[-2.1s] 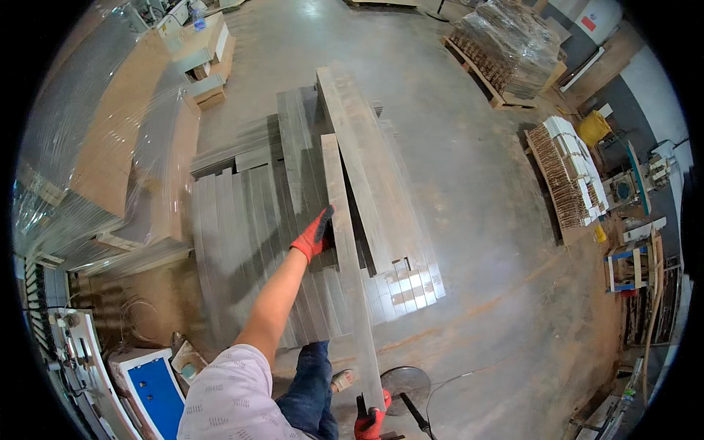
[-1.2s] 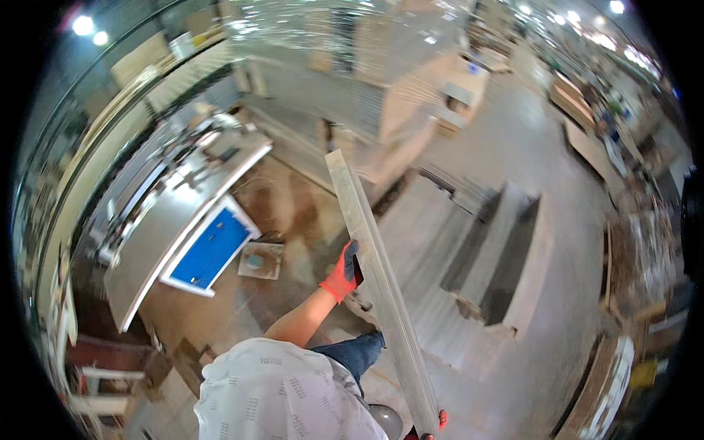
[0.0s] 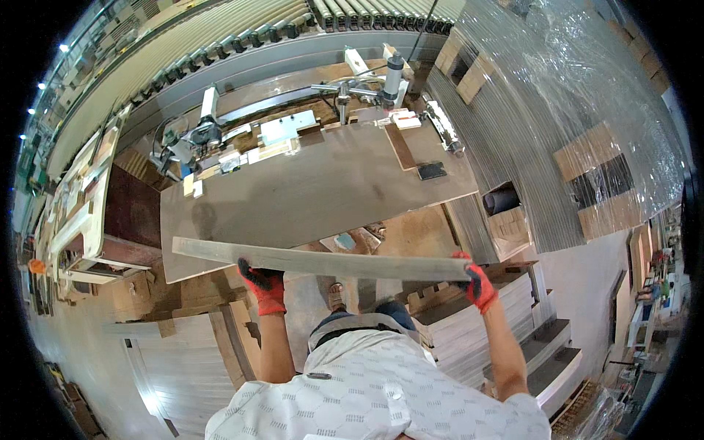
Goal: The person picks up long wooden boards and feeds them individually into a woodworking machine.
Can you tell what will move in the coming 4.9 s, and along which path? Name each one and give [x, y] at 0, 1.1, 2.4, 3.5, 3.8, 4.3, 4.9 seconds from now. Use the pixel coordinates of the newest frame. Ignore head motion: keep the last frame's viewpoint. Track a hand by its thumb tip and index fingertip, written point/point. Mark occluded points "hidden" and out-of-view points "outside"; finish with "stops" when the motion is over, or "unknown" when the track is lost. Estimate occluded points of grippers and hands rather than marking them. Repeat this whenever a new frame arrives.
bundle of long grey wooden boards: [328, 264] [323, 229] [332, 246] [319, 229] stops
long grey wooden board: hidden hidden [298, 143] [289, 144] stops
left hand: [237, 260]/[251, 246] [264, 223]/[231, 235] [297, 156]/[290, 144] [304, 152]/[291, 146] [312, 148]/[297, 144] stops
right hand: [468, 265]/[456, 257] [443, 173]/[432, 170] [425, 209]/[431, 215] [315, 198]/[315, 174] [313, 227]/[308, 200] [313, 227]/[313, 203] [313, 225]/[314, 202]

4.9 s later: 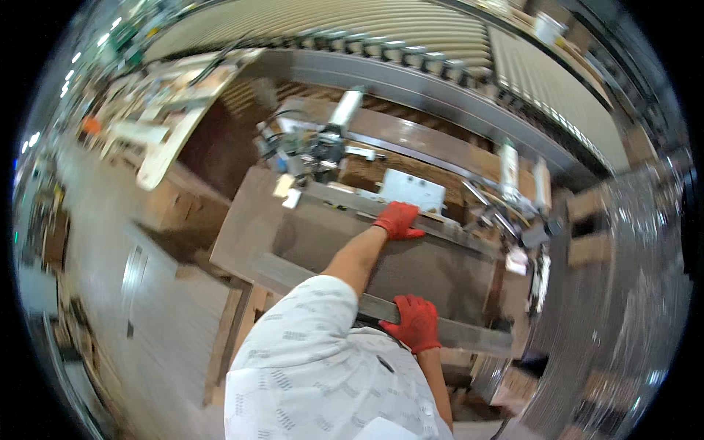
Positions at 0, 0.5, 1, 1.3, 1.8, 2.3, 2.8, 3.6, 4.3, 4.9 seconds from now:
long grey wooden board: [400, 218] [403, 216] [407, 213] [411, 218] [410, 220] [394, 270] [371, 272] stops
long grey wooden board: hidden hidden hidden hidden hidden hidden [407, 307] [404, 219] [401, 219] [398, 220]
left hand: [421, 233]/[412, 217] [403, 227]/[405, 210] [403, 225]/[407, 209] [401, 227]/[407, 209] [401, 230]/[408, 213] [387, 280]/[392, 267] [376, 306]/[391, 285] [388, 225]/[394, 207] [389, 224]/[393, 207] [420, 235]/[411, 217]
right hand: [382, 325]/[396, 303] [376, 321]/[391, 300] [377, 322]/[387, 300] [376, 323]/[387, 303] [374, 324]/[383, 303] [376, 325]/[388, 305] [385, 315]/[397, 291] [385, 325]/[403, 304] [385, 331]/[402, 309] [400, 333]/[407, 309]

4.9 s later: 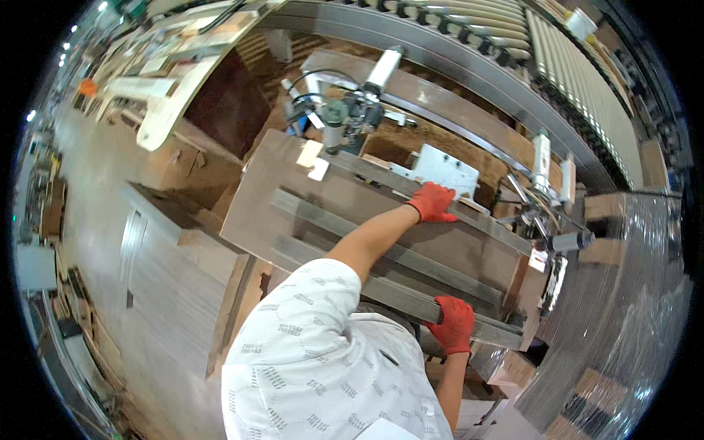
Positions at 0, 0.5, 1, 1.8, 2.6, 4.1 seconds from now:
long grey wooden board: [431, 200] [430, 198] [431, 195] [436, 196] [438, 198] [413, 256]
left hand: [453, 220]/[445, 198] [455, 222]/[447, 198] [454, 217]/[447, 195] [454, 216]/[445, 195] [437, 208]/[440, 190] [391, 260]/[406, 241]
right hand: [426, 322]/[437, 300] [427, 321]/[440, 300] [428, 318]/[440, 297] [424, 316]/[436, 296] [419, 312]/[431, 294] [414, 314]/[429, 296]

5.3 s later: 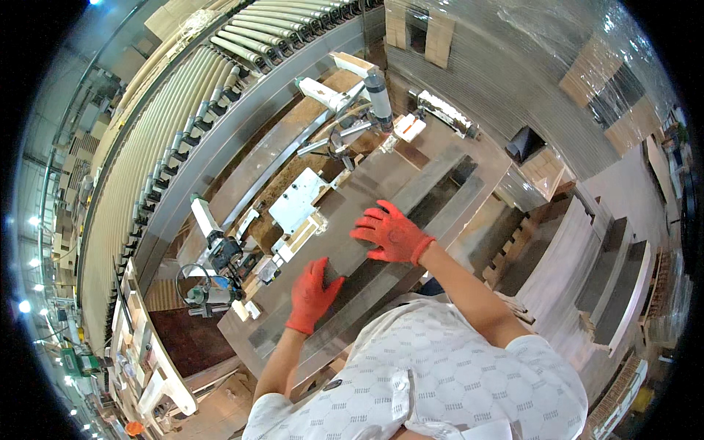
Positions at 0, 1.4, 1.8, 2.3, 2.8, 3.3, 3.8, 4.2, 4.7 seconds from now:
long grey wooden board: [352, 255] [318, 220] [318, 220] [315, 216] [308, 221] [311, 221] [313, 222] stops
left hand: [341, 281]/[326, 261] [330, 217]/[315, 216] [331, 217]/[315, 216] [330, 214]/[313, 214] [329, 210]/[313, 211] [331, 211]/[315, 210] [335, 213]/[318, 211] [327, 221]/[314, 215] [325, 228]/[314, 214]
right hand: [369, 258]/[355, 235] [404, 288]/[390, 264] [404, 285]/[390, 266] [401, 283]/[388, 262] [402, 276]/[387, 257] [405, 276]/[389, 256] [408, 279]/[392, 258] stops

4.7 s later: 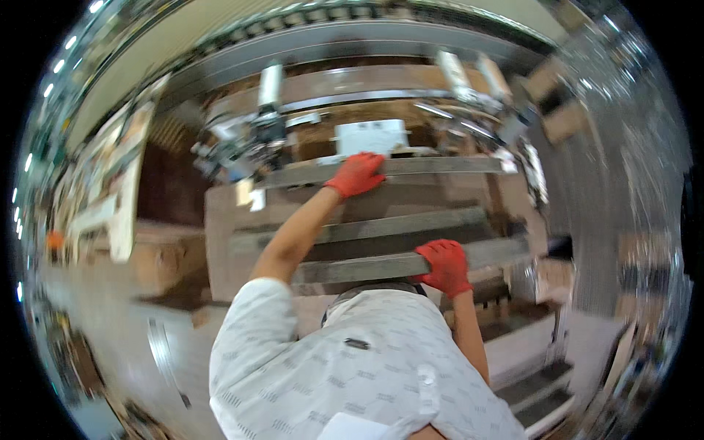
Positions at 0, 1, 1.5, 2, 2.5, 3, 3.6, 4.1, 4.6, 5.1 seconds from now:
long grey wooden board: [380, 167] [374, 217] [381, 211] [363, 228] stops
long grey wooden board: hidden hidden hidden hidden [397, 190] [372, 165] [377, 163] [367, 169] [369, 167] [373, 163]
left hand: [383, 179]/[382, 160] [320, 246]/[326, 220] [299, 241]/[300, 221] [376, 283]/[378, 254] [367, 211]/[367, 186] [359, 174]/[358, 157] [389, 175]/[372, 163] stops
right hand: [415, 275]/[419, 252] [444, 223]/[439, 206] [449, 219]/[447, 204] [418, 274]/[414, 251] [417, 230]/[425, 207] [413, 253]/[418, 237] [407, 279]/[406, 254] [411, 275]/[410, 255] [411, 277]/[410, 255] [407, 271]/[408, 250]

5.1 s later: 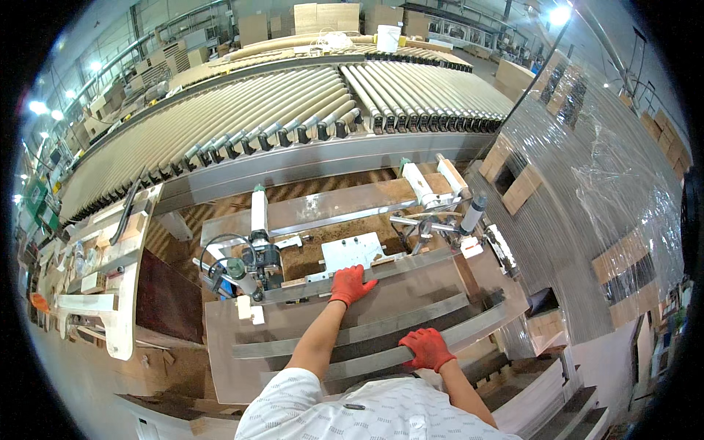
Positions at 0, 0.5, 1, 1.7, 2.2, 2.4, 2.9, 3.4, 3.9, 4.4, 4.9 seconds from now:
long grey wooden board: [357, 276] [354, 277] [356, 279] [352, 279] [361, 279] [383, 292] [362, 334] stops
long grey wooden board: hidden hidden hidden hidden hidden hidden hidden [386, 318] [360, 282] [356, 280] [362, 278]
left hand: [375, 282]/[358, 276] [375, 281]/[357, 273] [378, 282]/[363, 272] [371, 285]/[362, 274] [373, 288]/[368, 273] [382, 306]/[379, 288] [352, 348]/[350, 327] [372, 334]/[368, 313] [345, 295]/[343, 278] [352, 287]/[349, 272] [369, 285]/[356, 276]
right hand: [405, 363]/[402, 345] [405, 361]/[402, 344] [411, 362]/[406, 344] [411, 362]/[406, 344] [407, 366]/[401, 346] [407, 367]/[400, 346] [414, 364]/[409, 345] [409, 327]/[410, 305] [404, 344]/[409, 325] [404, 347]/[410, 333] [404, 368]/[403, 349]

